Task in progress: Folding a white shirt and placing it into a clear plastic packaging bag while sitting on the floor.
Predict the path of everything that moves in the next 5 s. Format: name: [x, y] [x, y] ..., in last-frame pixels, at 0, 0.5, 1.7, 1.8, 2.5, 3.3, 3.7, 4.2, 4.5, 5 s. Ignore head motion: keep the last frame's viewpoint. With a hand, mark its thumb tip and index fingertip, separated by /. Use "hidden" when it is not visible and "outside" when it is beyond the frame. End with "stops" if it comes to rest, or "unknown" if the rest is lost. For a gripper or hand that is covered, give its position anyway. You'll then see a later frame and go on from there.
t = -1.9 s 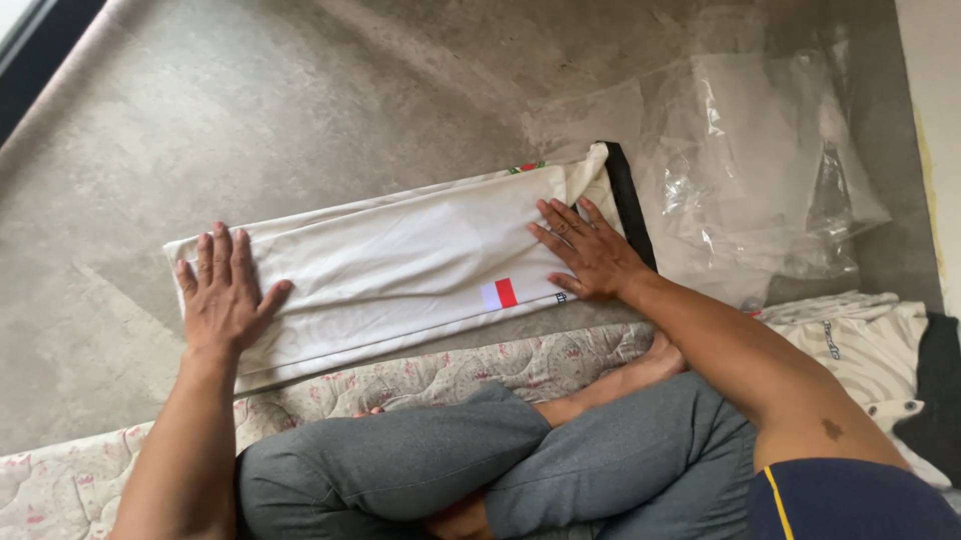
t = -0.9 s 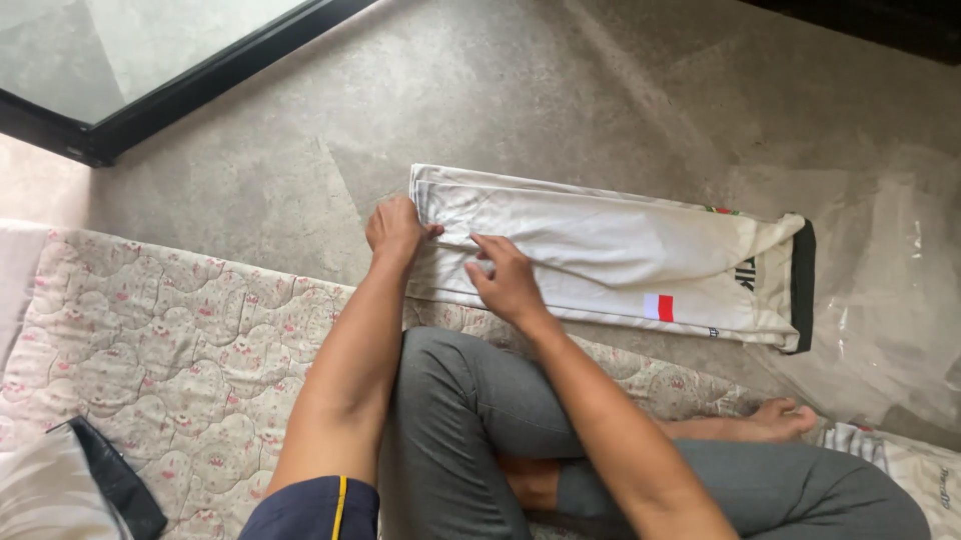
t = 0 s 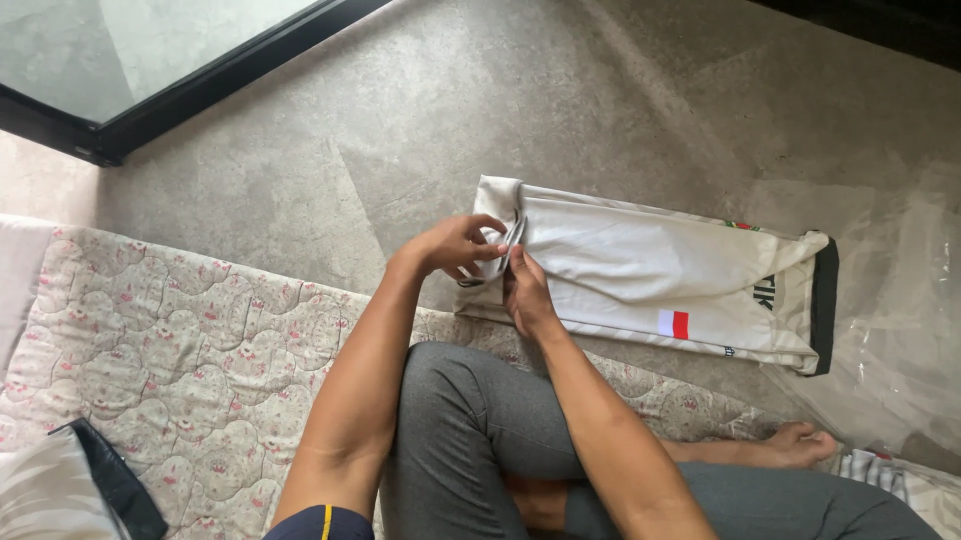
white polo shirt with black collar: [646, 274] [663, 281] [693, 290] [694, 289] [703, 285] [691, 286] [696, 285] [704, 287] [705, 286] [622, 265]
left hand: [504, 248]/[500, 230] [504, 264]/[505, 238] [557, 298]/[579, 260] [558, 297]/[578, 262] [542, 250]/[514, 233] [545, 259]/[525, 247] [557, 256]/[533, 250] [551, 254]/[537, 251] [557, 248]/[546, 245] [507, 217]/[488, 204]
right hand: [516, 245]/[495, 239] [517, 258]/[521, 256] [602, 277]/[613, 274] [603, 278]/[615, 273] [576, 274]/[594, 249] [605, 262]/[628, 257] [621, 267]/[637, 261] [584, 270]/[638, 240] [590, 267]/[643, 244] [542, 235]/[526, 223]

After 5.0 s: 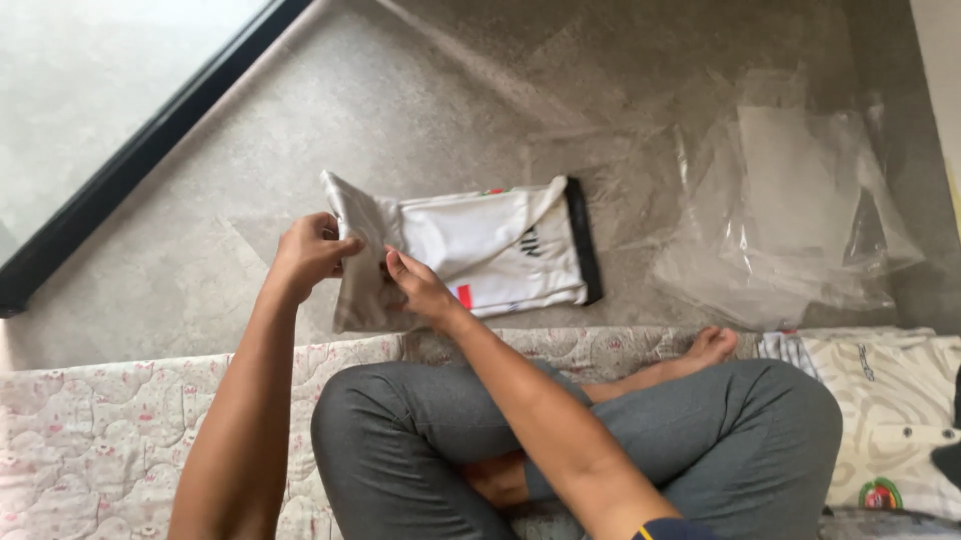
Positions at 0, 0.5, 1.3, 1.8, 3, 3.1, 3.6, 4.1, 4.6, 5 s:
white polo shirt with black collar: [466, 251] [462, 263] [474, 264] [479, 260] [473, 256] [473, 256] [473, 256] [473, 256] [500, 255] [508, 254]
left hand: [359, 245]/[343, 239] [488, 217]/[481, 218] [428, 248]/[391, 242] [436, 266]/[406, 249] [496, 255]/[471, 218] [504, 254]/[475, 215] [556, 242]/[538, 193] [499, 288]/[488, 229] [432, 304]/[407, 283] [452, 306]/[419, 288]
right hand: [389, 249]/[386, 244] [499, 248]/[502, 244] [538, 252]/[541, 233] [537, 246]/[552, 224] [484, 286]/[499, 242] [483, 285]/[499, 240] [489, 295]/[504, 247] [489, 291]/[500, 243] [510, 286]/[534, 243] [572, 296]/[586, 275]

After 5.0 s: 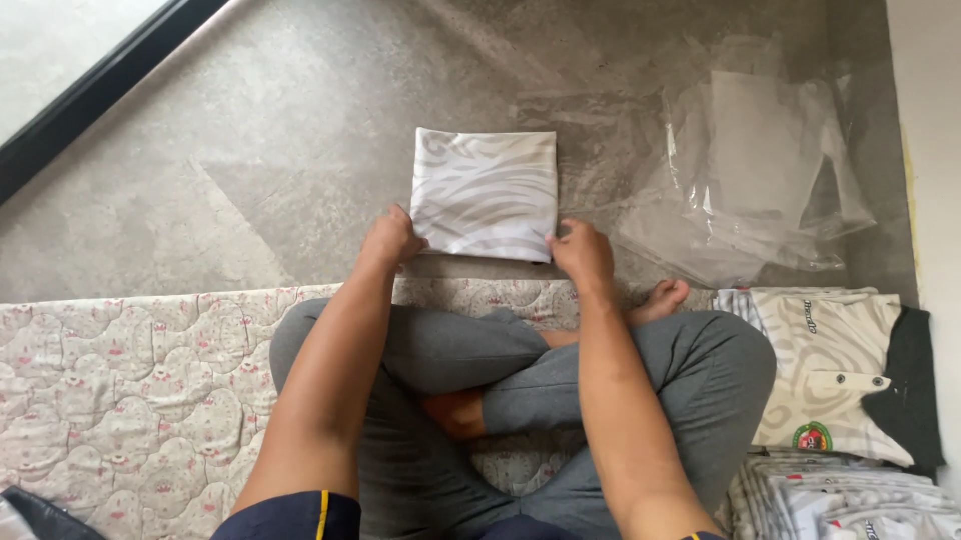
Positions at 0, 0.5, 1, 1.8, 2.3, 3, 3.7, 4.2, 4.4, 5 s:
white polo shirt with black collar: [485, 195] [486, 193] [485, 195] [474, 188] [462, 191] [445, 184] [499, 218] [488, 239] [486, 242] [489, 217]
left hand: [430, 248]/[398, 229] [421, 245]/[401, 227] [469, 245]/[466, 200] [493, 237]/[506, 218] [469, 245]/[472, 230] [425, 193]/[423, 197] [434, 161]/[439, 160] [442, 178]/[424, 179] [450, 209]/[423, 190] [426, 195]/[419, 198]
right hand: [547, 242]/[562, 224] [544, 256]/[557, 236] [543, 233]/[568, 221] [512, 234]/[552, 224] [534, 197]/[520, 193] [518, 239]/[508, 194] [574, 170]/[590, 147] [549, 178]/[571, 169] [536, 213]/[557, 186] [543, 209]/[552, 198]

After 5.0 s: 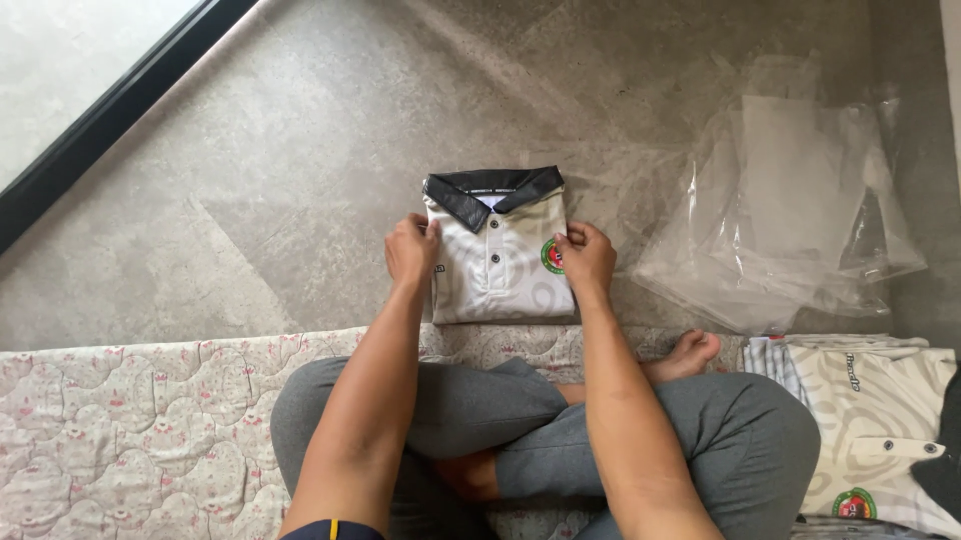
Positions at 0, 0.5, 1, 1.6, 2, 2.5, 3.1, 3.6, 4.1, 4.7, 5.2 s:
white polo shirt with black collar: [500, 249] [497, 230] [490, 225] [494, 238] stops
left hand: [434, 225]/[426, 227] [450, 253]/[429, 246] [430, 278]/[422, 270] [509, 272]/[465, 228] [507, 277]/[460, 232] [541, 205]/[551, 171] [547, 172]/[547, 157] [564, 169]/[563, 138] [549, 235]/[535, 182] [436, 196]/[424, 187] [430, 186]/[420, 186]
right hand: [557, 240]/[567, 228] [540, 250]/[559, 240] [547, 263]/[561, 252] [509, 266]/[524, 228] [504, 271]/[520, 229] stops

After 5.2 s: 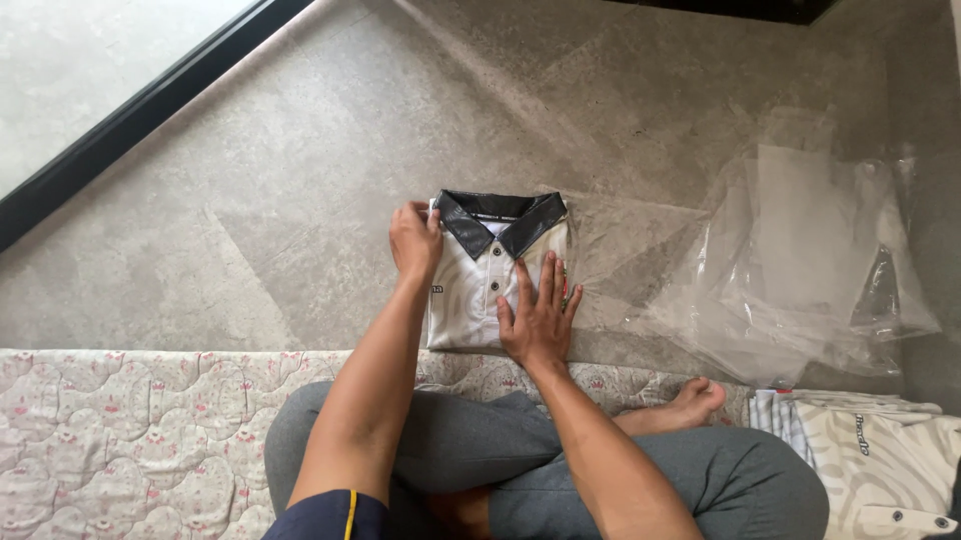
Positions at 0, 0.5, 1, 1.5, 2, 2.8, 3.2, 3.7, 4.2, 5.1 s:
white polo shirt with black collar: [499, 272] [502, 280] [507, 286] [503, 294] [509, 294] [517, 298] [515, 296] [521, 301] [525, 297] [526, 306]
left hand: [436, 215]/[427, 214] [460, 291]/[432, 289] [479, 315]/[442, 297] [487, 303]/[444, 301] [494, 308]/[454, 297] [512, 311]/[489, 299] [511, 302]/[501, 304] [534, 323]/[509, 311] [525, 323]/[497, 300] [514, 324]/[497, 312]
right hand: [500, 300]/[521, 261] [516, 304]/[530, 277] [550, 332]/[574, 311] [549, 323]/[574, 307] [555, 321]/[552, 304] [519, 332]/[528, 315] [519, 329]/[522, 320] [534, 328]/[524, 317] [530, 335]/[534, 291] [530, 340]/[522, 299]

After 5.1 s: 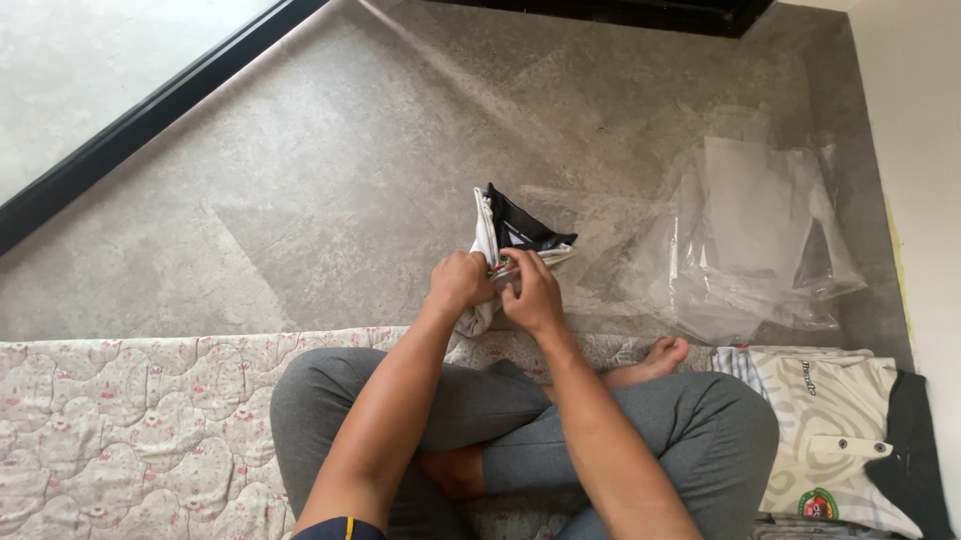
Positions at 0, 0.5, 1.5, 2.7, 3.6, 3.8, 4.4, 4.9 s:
white polo shirt with black collar: [503, 262] [495, 288] [542, 292] [566, 316] [527, 315] [527, 310] [539, 304] [544, 299]
clear plastic bag: [601, 252] [601, 252] [601, 252] [454, 223] [479, 213] [495, 216] [520, 221] [537, 225]
left hand: [493, 283]/[477, 276] [478, 293]/[475, 282] [500, 247]/[481, 212] [485, 279]/[487, 261] [495, 236]/[498, 228] [519, 247]/[520, 243] [542, 292]/[542, 245] [556, 287]/[539, 234]
right hand: [508, 291]/[499, 253] [502, 302]/[478, 261] [524, 276]/[531, 267] [566, 294]/[582, 296] [519, 307]/[535, 302] [525, 302]/[536, 295] [536, 294]/[551, 291] [540, 283]/[555, 284]

